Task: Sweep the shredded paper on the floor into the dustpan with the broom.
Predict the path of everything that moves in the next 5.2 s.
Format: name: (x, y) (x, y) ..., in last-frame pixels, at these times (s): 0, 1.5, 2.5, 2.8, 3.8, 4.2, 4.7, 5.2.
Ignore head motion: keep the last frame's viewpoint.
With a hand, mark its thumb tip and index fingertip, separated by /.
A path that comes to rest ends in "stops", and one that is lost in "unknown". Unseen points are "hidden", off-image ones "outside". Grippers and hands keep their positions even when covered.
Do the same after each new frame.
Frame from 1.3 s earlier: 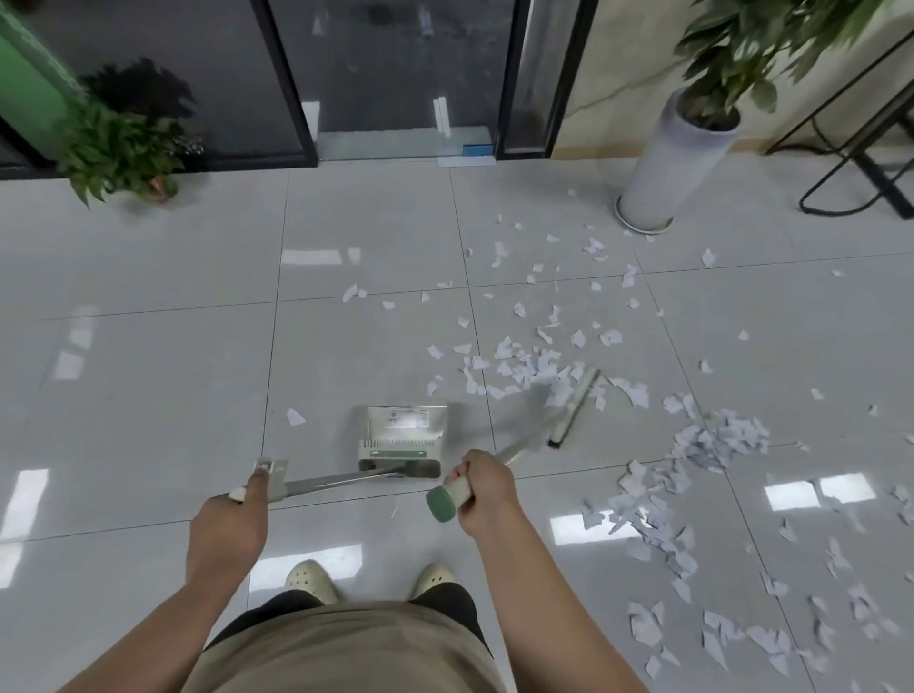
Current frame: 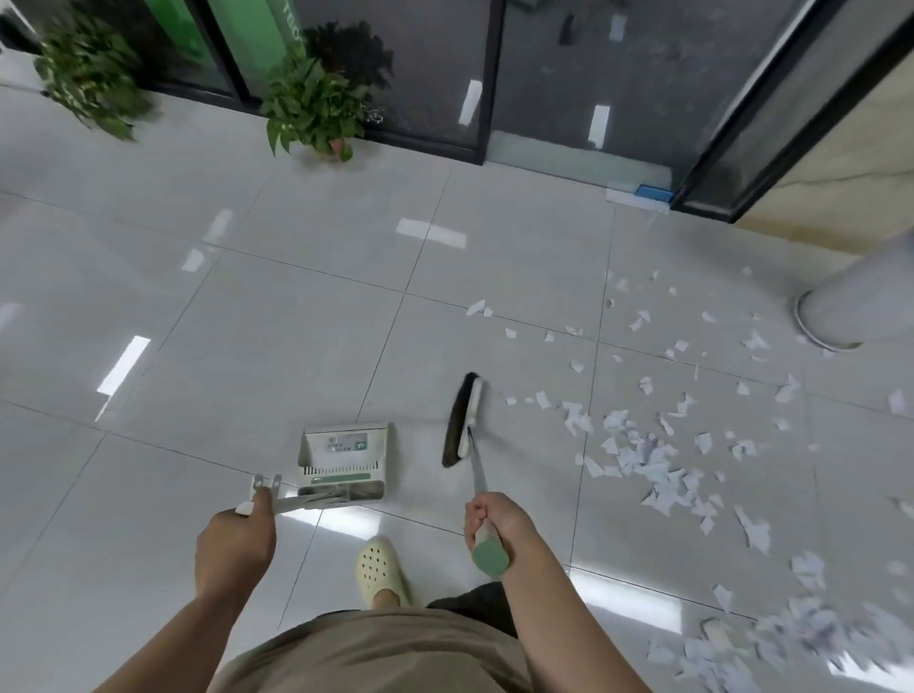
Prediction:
broom with green-tipped handle: (471, 436) (618, 256) (778, 270) outside (819, 113) (776, 158) (913, 251) outside
white long-handled dustpan: (344, 463) (595, 344) (649, 300) (779, 322) (738, 181) (705, 164) (807, 205) (897, 230)
shredded white paper: (700, 529) (700, 529) (700, 529) (700, 529) (700, 529) (700, 529) (700, 529) outside
left hand: (262, 483)/(265, 540) (535, 337)/(527, 385) (621, 297)/(610, 337) (734, 289)/(707, 330) (680, 173)/(670, 203) (667, 146)/(654, 181) (771, 184)/(746, 218) (824, 190)/(804, 220)
right hand: (467, 512)/(475, 506) (607, 342)/(620, 337) (792, 303)/(809, 323) (890, 396)/(899, 393) (781, 161)/(792, 168) (773, 207)/(792, 207) (910, 306)/outside outside

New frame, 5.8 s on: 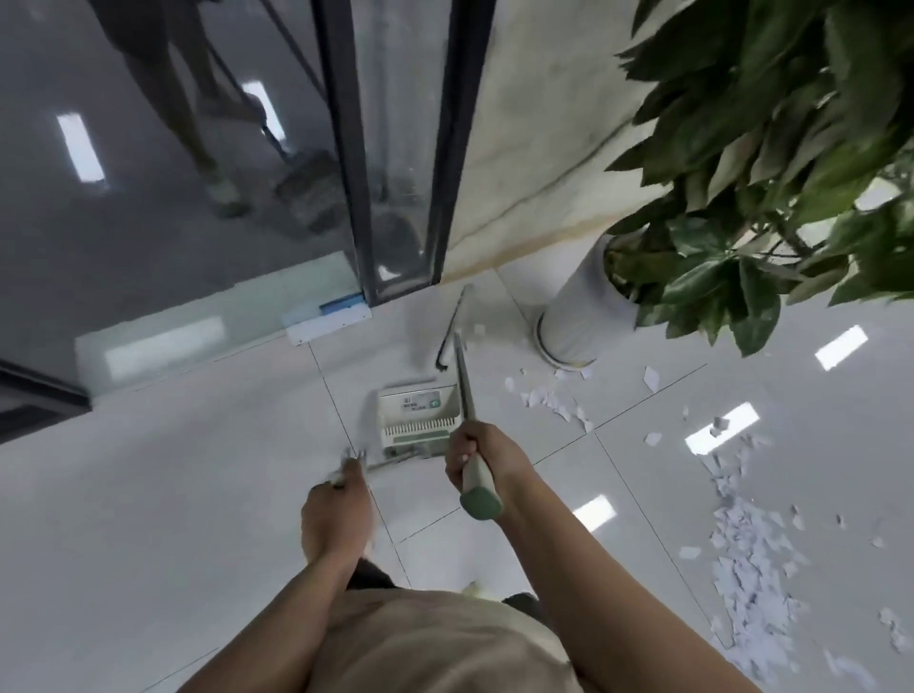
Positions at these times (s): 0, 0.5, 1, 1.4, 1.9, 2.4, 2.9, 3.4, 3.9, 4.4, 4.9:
broom with green-tipped handle: (460, 350) (388, 332) (584, 383) (536, 286) (538, 271) (589, 339) (836, 488) (772, 407) (785, 394) outside (874, 419)
white long-handled dustpan: (420, 420) (265, 360) (387, 354) (456, 331) (440, 271) (544, 322) (640, 403) (682, 386) (672, 353) (736, 369) (740, 401)
shredded white paper: (750, 572) (750, 572) (724, 522) (785, 498) (785, 498) (785, 498) (823, 580) (794, 572) (794, 572) (793, 540) (833, 581)
left hand: (348, 451)/(366, 496) (203, 384)/(213, 428) (317, 351)/(311, 392) (374, 324)/(369, 373) (382, 246)/(370, 288) (495, 271)/(476, 303) (588, 361)/(553, 401) (638, 353)/(608, 385) (657, 324)/(629, 352) (711, 341)/(691, 364) (707, 382)/(662, 405)
right hand: (454, 438)/(468, 436) (390, 384)/(397, 382) (480, 391)/(478, 381) (499, 313)/(519, 312) (533, 318)/(547, 316) (589, 418)/(603, 414) (729, 490)/(739, 489) (743, 475)/(763, 479) (779, 447)/(796, 445) (863, 491)/(870, 488) (847, 474)/(875, 482)

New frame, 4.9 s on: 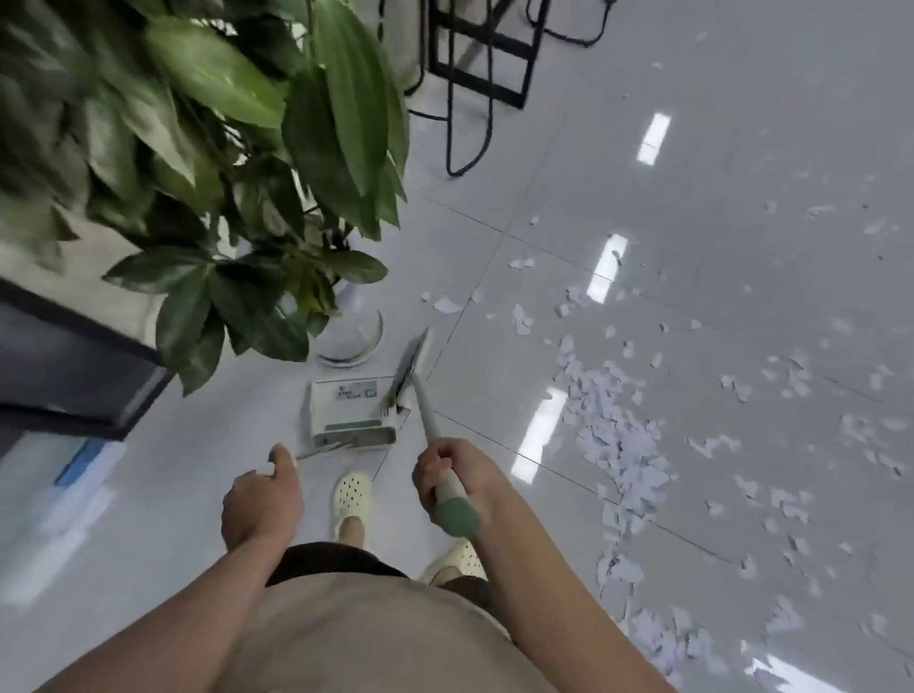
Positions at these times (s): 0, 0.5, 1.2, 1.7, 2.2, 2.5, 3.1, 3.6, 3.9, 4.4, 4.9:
broom with green-tipped handle: (418, 384) (452, 434) (777, 427) (739, 675) (679, 549) (763, 439) outside outside (855, 626) outside outside
white long-handled dustpan: (351, 413) (309, 491) (576, 384) (623, 428) (622, 427) (653, 409) (788, 488) (882, 608) (869, 543) (806, 423) outside
shredded white paper: (617, 436) (617, 436) (617, 436) (617, 436) (639, 427) (634, 382) (685, 366) (685, 366) (685, 366) (785, 370) outside
left hand: (273, 445)/(267, 486) (261, 517)/(271, 564) (514, 387)/(486, 426) (588, 399)/(548, 416) (588, 385)/(552, 404) (610, 391)/(572, 416) (759, 451)/(709, 468) (858, 501)/(789, 508) (822, 457)/(767, 459) (794, 434)/(749, 449) outside/(809, 609)
right hand: (419, 464)/(442, 457) (471, 498)/(483, 490) (681, 483)/(683, 481) (638, 682)/outside (602, 568)/(621, 577) (725, 531)/(745, 550) outside outside (753, 639)/(766, 643) (853, 602)/(872, 620) outside

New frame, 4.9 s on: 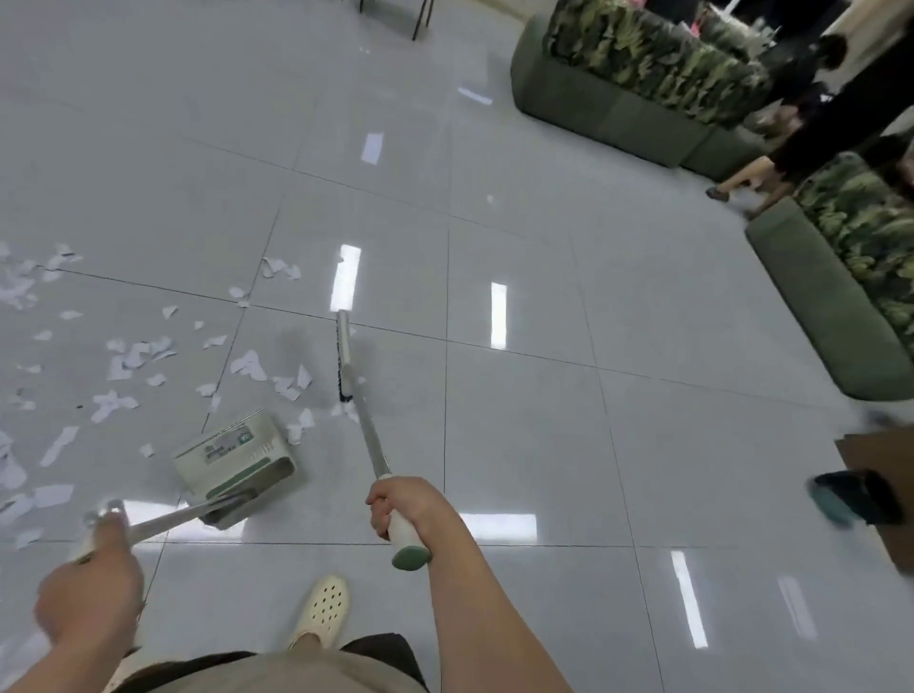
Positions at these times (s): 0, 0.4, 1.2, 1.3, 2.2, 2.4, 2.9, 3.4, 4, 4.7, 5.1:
broom with green-tipped handle: (354, 383) (446, 388) outside outside (434, 325) (404, 319) (203, 267) (225, 162) (298, 200) (238, 83) (386, 110)
white long-handled dustpan: (234, 466) (358, 390) outside outside (320, 332) (322, 324) (112, 329) (105, 256) (207, 220) (179, 165) (254, 133)
shredded white paper: (14, 472) (14, 472) outside outside outside outside outside outside stops
left hand: (101, 510)/(130, 583) (223, 438)/(236, 498) outside outside (224, 352)/(231, 399) (220, 357)/(236, 405) (124, 381)/(141, 429) (97, 273)/(115, 312) (149, 238)/(168, 272) (183, 185)/(213, 216) (207, 142)/(226, 178)
right hand: (373, 509)/(381, 499) (417, 507)/(416, 499) (83, 454)/(91, 433) (79, 438)/(90, 417) (419, 370)/(418, 362) (385, 368)/(382, 362) (243, 317)/(257, 303) (291, 247)/(301, 237) (310, 253)/(307, 252) (327, 165)/(325, 159) (404, 169)/(404, 167)

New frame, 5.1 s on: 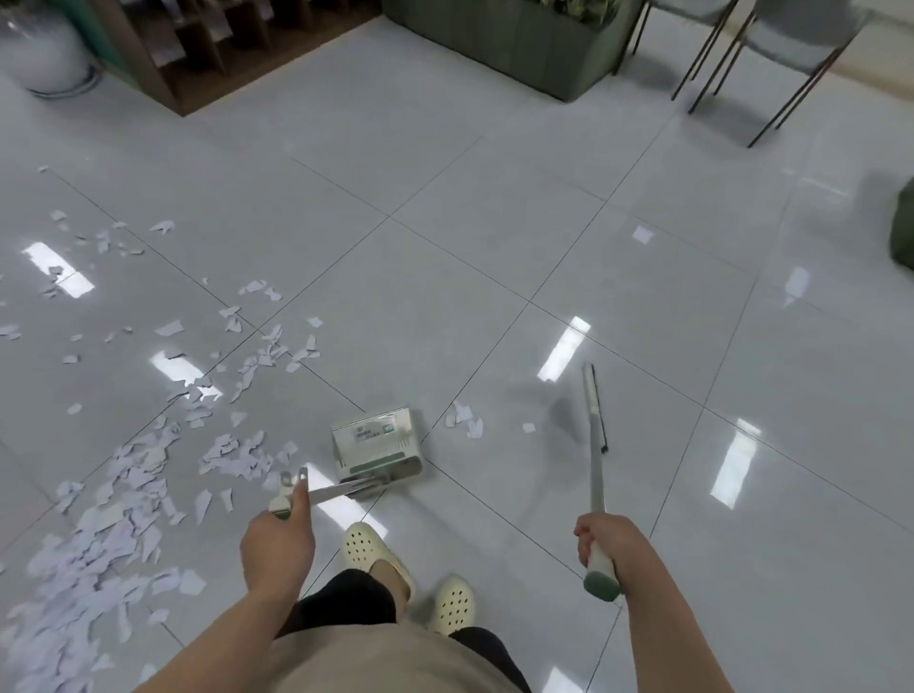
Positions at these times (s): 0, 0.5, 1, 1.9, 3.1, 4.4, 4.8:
broom with green-tipped handle: (594, 423) (431, 409) (240, 311) (409, 259) (112, 119) (12, 144) outside
white long-handled dustpan: (377, 449) (356, 421) (212, 415) (279, 305) (83, 237) (84, 239) (70, 295)
shredded white paper: (107, 550) (107, 550) (6, 461) (80, 543) stops
left hand: (301, 477)/(296, 541) (267, 419)/(266, 465) (208, 434)/(210, 471) (258, 342)/(278, 367) (104, 260)/(124, 271) (90, 261)/(124, 263) (112, 297)/(145, 289)
right hand: (583, 541)/(583, 539) (429, 503)/(426, 501) (320, 376)/(336, 358) (356, 285)/(351, 276) (118, 158)/(120, 136) (110, 174)/(100, 166) (100, 224)/(81, 215)

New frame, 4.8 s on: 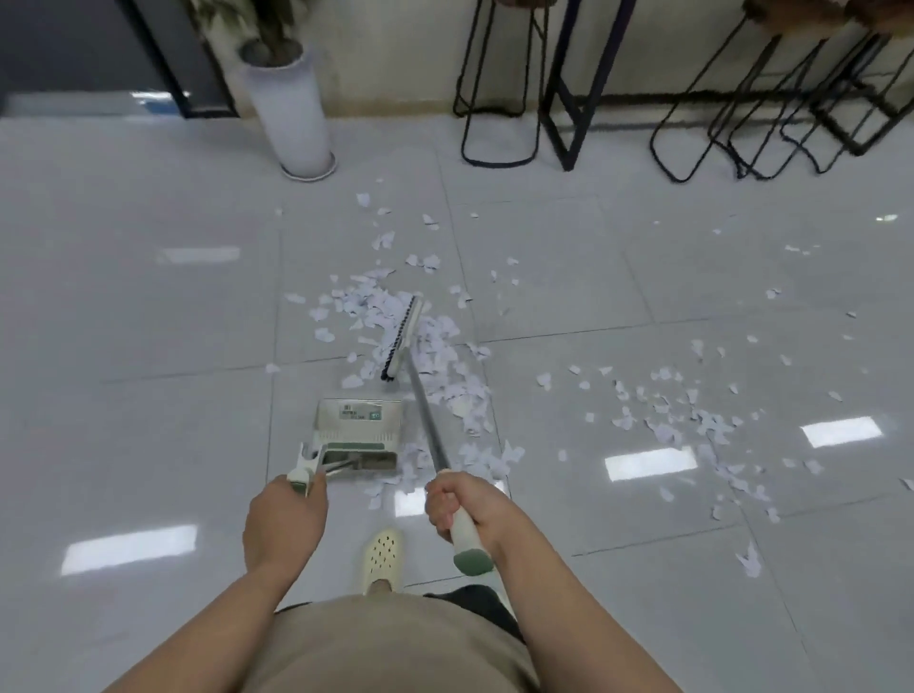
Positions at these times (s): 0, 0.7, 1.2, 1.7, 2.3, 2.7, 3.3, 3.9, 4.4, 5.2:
broom with green-tipped handle: (410, 360) (395, 536) (542, 447) (255, 524) (589, 526) (582, 473) (302, 405) (445, 303) (334, 224) (234, 273)
white long-handled dustpan: (357, 434) (300, 662) (308, 575) (188, 565) (269, 578) (350, 534) (235, 461) (250, 375) (256, 307) (165, 340)
shredded white paper: (421, 350) (427, 384) (395, 382) (385, 339) (385, 339) (385, 339) (385, 339) (398, 269) (369, 197) (369, 197)
left hand: (317, 470)/(309, 506) outside (275, 678)/outside (195, 619)/(210, 665) (256, 646)/outside (313, 610)/(330, 662) (218, 514)/(231, 561) (203, 417)/(205, 454) (210, 360)/(221, 395) (163, 380)/(188, 404)
right hand: (430, 503)/(445, 490) (461, 576)/(466, 566) (467, 497)/(467, 489) (314, 602)/(323, 589) (554, 595)/(551, 588) (543, 539)/(545, 534) (364, 459)/(375, 448) (429, 337)/(431, 330) (287, 282)/(285, 268) (271, 287)/(270, 281)

